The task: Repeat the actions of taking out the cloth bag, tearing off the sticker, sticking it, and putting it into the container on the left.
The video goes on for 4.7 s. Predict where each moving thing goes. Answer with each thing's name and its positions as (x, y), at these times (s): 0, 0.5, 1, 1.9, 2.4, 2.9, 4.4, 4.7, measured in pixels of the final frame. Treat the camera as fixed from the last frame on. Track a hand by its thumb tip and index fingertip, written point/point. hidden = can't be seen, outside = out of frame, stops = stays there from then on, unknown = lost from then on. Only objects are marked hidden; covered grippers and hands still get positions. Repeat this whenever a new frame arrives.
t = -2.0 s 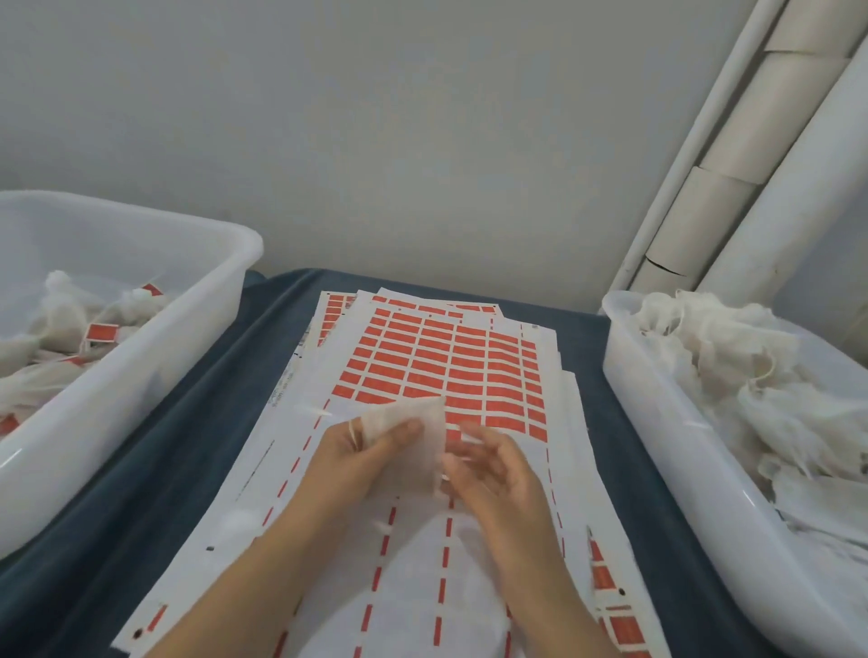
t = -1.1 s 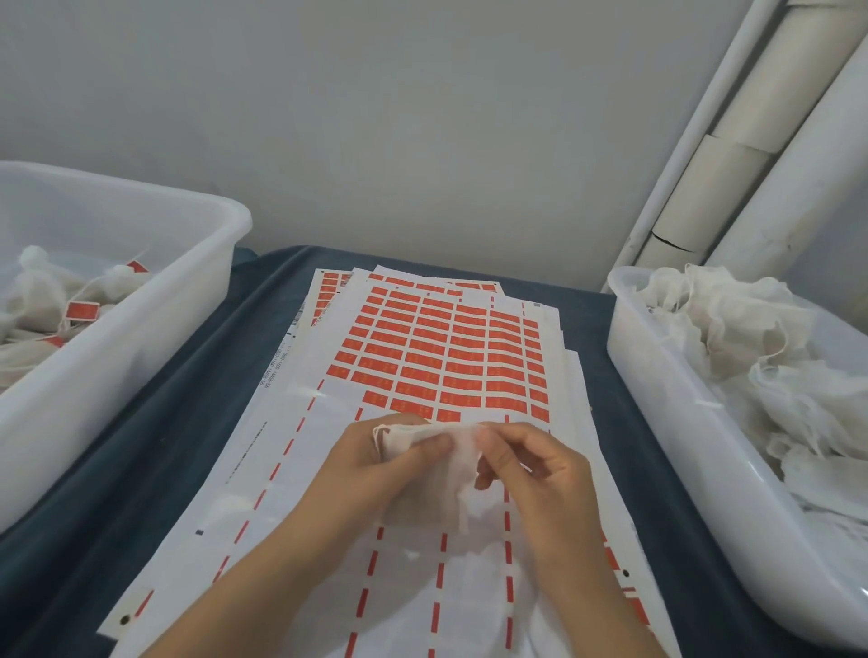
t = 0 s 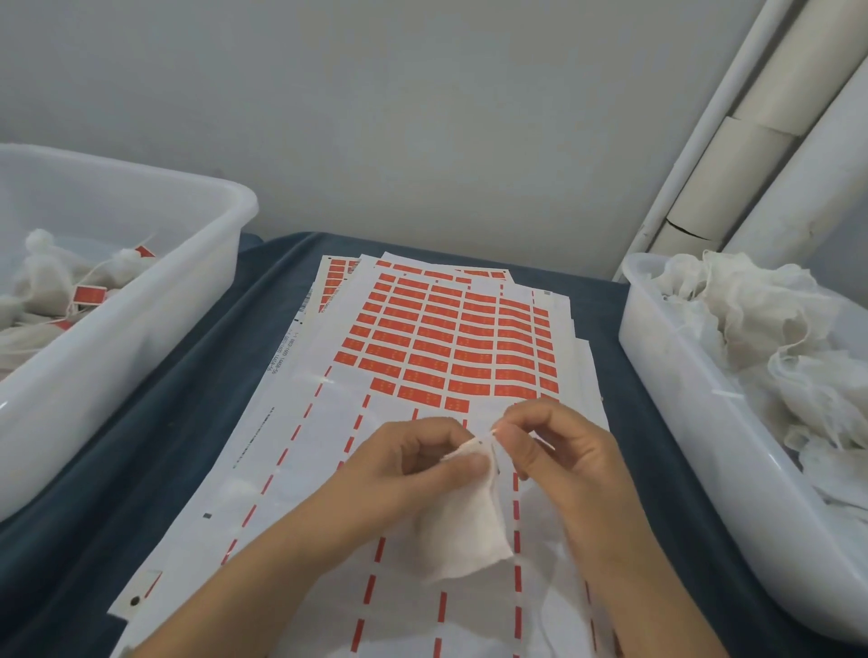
white cloth drawstring bag: (461, 516) (465, 544) (445, 495) (457, 477) (493, 492) (484, 490) (494, 475) (483, 485)
left hand: (506, 442)/(506, 468) (529, 490)/(547, 496) (473, 410)/(512, 484) (482, 451)/(474, 498) (486, 452)/(484, 472) (477, 449)/(476, 454) (441, 414)/(451, 414) (404, 378)/(428, 376)
right hand: (504, 436)/(496, 436) (562, 399)/(534, 407) (480, 439)/(466, 450) (482, 436)/(472, 431) (490, 441)/(467, 428) (474, 459)/(457, 444) (488, 435)/(474, 396) (472, 442)/(461, 394)

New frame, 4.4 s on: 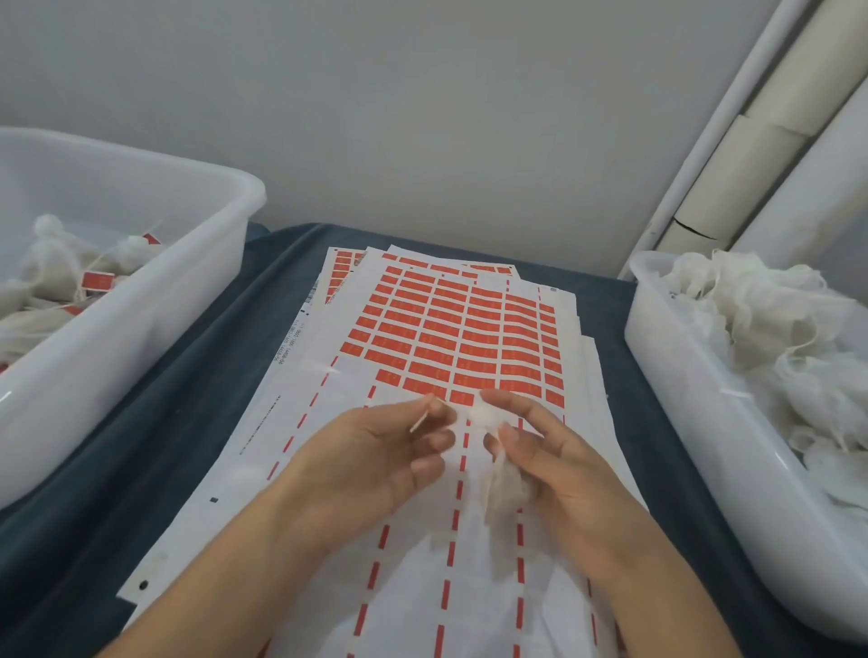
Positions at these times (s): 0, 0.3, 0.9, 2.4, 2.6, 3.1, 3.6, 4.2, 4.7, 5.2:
white cloth drawstring bag: (502, 468) (491, 478) (328, 465) hidden hidden hidden hidden hidden hidden (388, 509)
sheet of red stickers: (431, 421) (431, 421) (431, 421) (451, 418) (454, 419) (465, 419) (442, 416) stops
red two-panel sticker: (449, 395) (449, 395) (449, 395) (458, 406) (461, 405) (405, 338) (511, 425) (507, 340) (574, 321) (505, 435)
left hand: (450, 407)/(460, 407) (413, 370)/(438, 369) (499, 461)/(482, 405) (480, 419)/(481, 376) (477, 417)/(482, 378) (409, 330)/(404, 326) (516, 429)/(489, 383) (535, 468)/(512, 389) (494, 419)/(497, 427) (488, 431)/(495, 442)
right hand: (497, 428)/(483, 389) (481, 436)/(470, 388) (519, 425)/(557, 381) (509, 440)/(515, 417) (532, 435)/(517, 412) (544, 415)/(560, 390) (498, 407)/(472, 418) (446, 472)/(487, 360) (511, 422)/(539, 361) (496, 429)/(494, 418)

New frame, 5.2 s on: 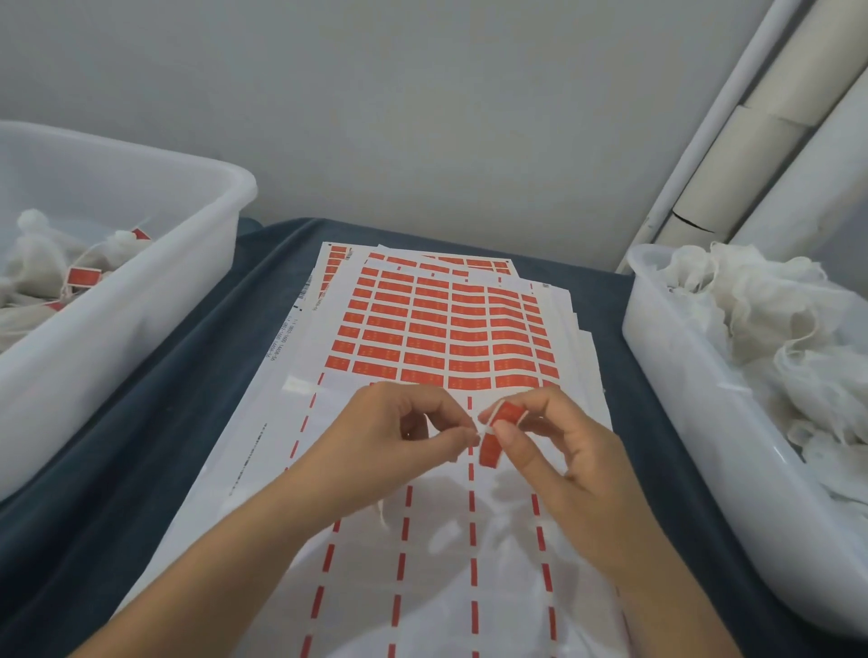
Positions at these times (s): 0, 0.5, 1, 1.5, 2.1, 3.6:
white cloth drawstring bag: (380, 507) (381, 508) (372, 490) (378, 491) (377, 501) (406, 518)
red two-panel sticker: (499, 431) (493, 444) (481, 413) (485, 420) (489, 418) (497, 408)
left hand: (483, 427)/(489, 438) (483, 436)/(491, 446) (477, 409)/(473, 424) (477, 412)/(476, 426) (482, 410)/(483, 418) (488, 404)/(507, 395)
right hand: (490, 426)/(489, 415) (485, 451)/(481, 438) (525, 392)/(528, 339) (509, 426)/(496, 414) (513, 421)/(502, 415) (517, 423)/(506, 395)

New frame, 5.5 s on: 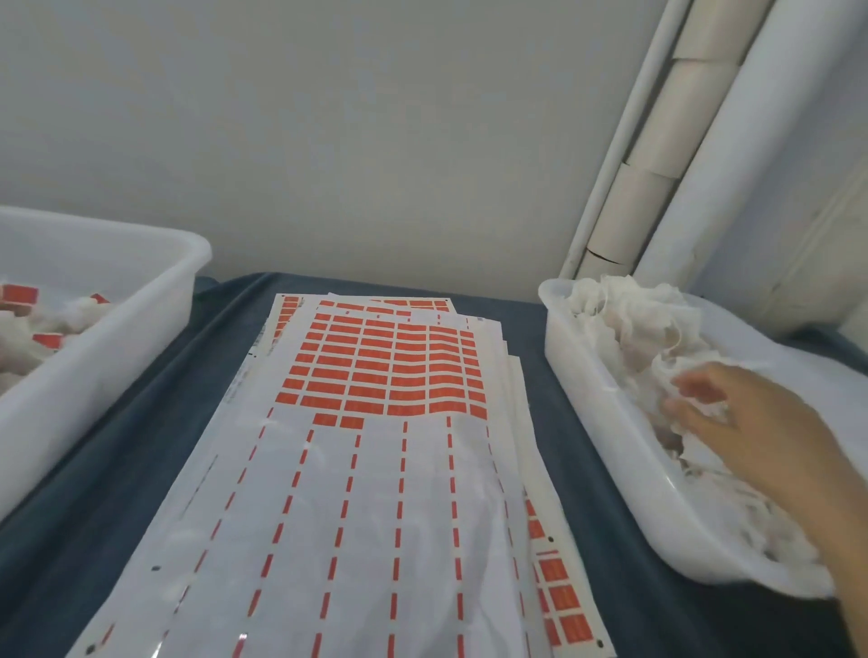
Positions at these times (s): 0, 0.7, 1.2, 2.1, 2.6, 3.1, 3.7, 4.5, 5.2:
white cloth drawstring bag: hidden hidden hidden (378, 437) (380, 465) (372, 469) (370, 436) (425, 483) (413, 495)

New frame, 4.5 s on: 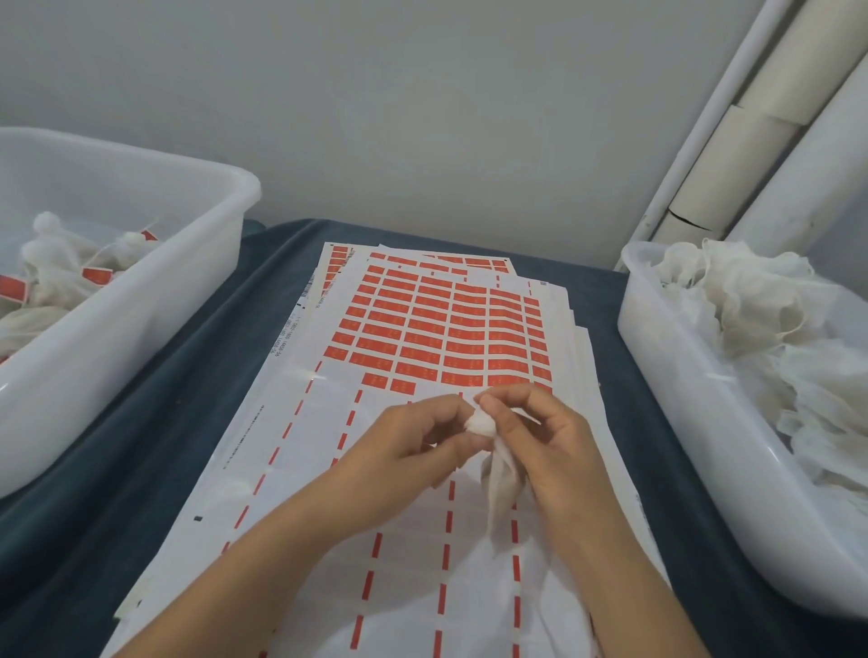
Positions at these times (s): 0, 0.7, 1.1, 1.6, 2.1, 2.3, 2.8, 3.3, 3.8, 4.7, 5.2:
white cloth drawstring bag: (498, 468) (485, 481) (509, 476) (487, 454) (481, 462) (473, 463) (289, 426) (257, 427) (217, 409) hidden hidden
sheet of red stickers: (420, 408) (420, 408) (420, 408) (420, 408) (420, 408) (420, 408) (420, 408) (432, 410) (452, 415) (466, 397) (462, 402)
red two-panel sticker: (389, 384) (389, 384) (389, 384) (389, 384) (389, 384) (389, 384) (389, 384) (389, 384) (389, 384) (420, 359) (420, 369)
left hand: (491, 430)/(497, 436) (465, 402)/(444, 396) (459, 379)/(456, 346) (468, 398)/(479, 427) (390, 339)/(406, 334) (431, 345)/(450, 369) (442, 412)/(420, 368) (385, 380)/(357, 333) (361, 365)/(345, 360) (373, 372)/(394, 374) (362, 381)/(358, 367)
right hand: (489, 404)/(478, 388) (463, 431)/(442, 433) (484, 415)/(464, 408) (478, 411)/(458, 393) (454, 413)/(466, 358) (462, 416)/(453, 378) (504, 410)/(533, 372) (452, 472)/(486, 380) (374, 399)/(392, 354) (412, 392)/(417, 373) (436, 388)/(419, 373)

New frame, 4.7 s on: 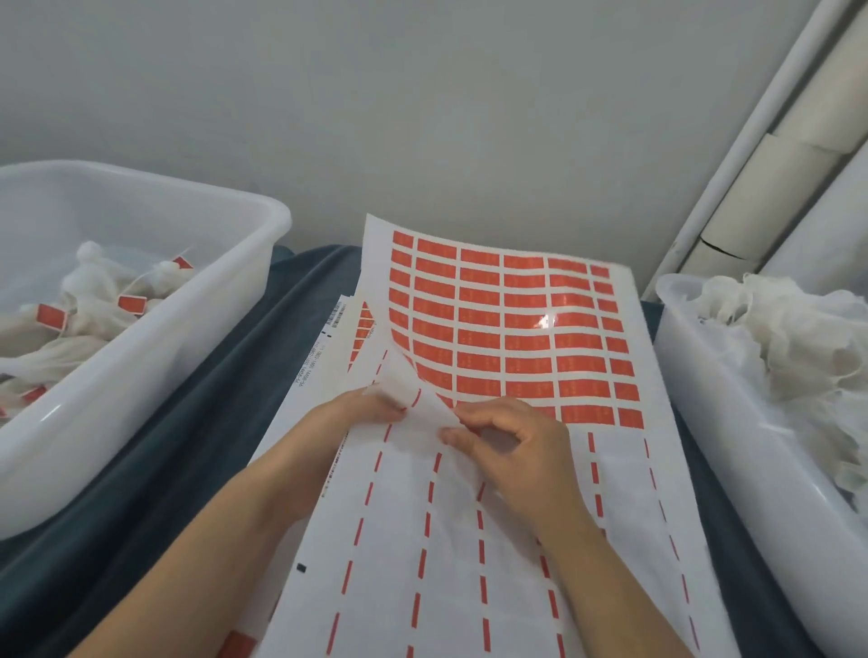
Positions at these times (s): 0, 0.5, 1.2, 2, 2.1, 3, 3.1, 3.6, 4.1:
sheet of red stickers: (495, 441) (491, 446) (490, 459) stops
red two-panel sticker: (454, 410) (451, 421) (532, 363) (547, 409) (549, 390) (557, 394) (560, 433) (517, 474) (516, 467)
left hand: (398, 409)/(418, 410) (387, 418)/(382, 401) (295, 351)/(317, 357) (454, 367)/(500, 369) (451, 368)/(513, 371) (495, 431)/(498, 440) (492, 425)/(495, 433) (506, 445)/(513, 451) (501, 441)/(515, 458)
right hand: (439, 434)/(444, 414) (464, 430)/(447, 413) (559, 366)/(546, 362) (529, 445)/(540, 375) (495, 453)/(540, 368) (541, 430)/(566, 372) (564, 426)/(569, 382) (526, 462)/(506, 433) (529, 457)/(517, 424)

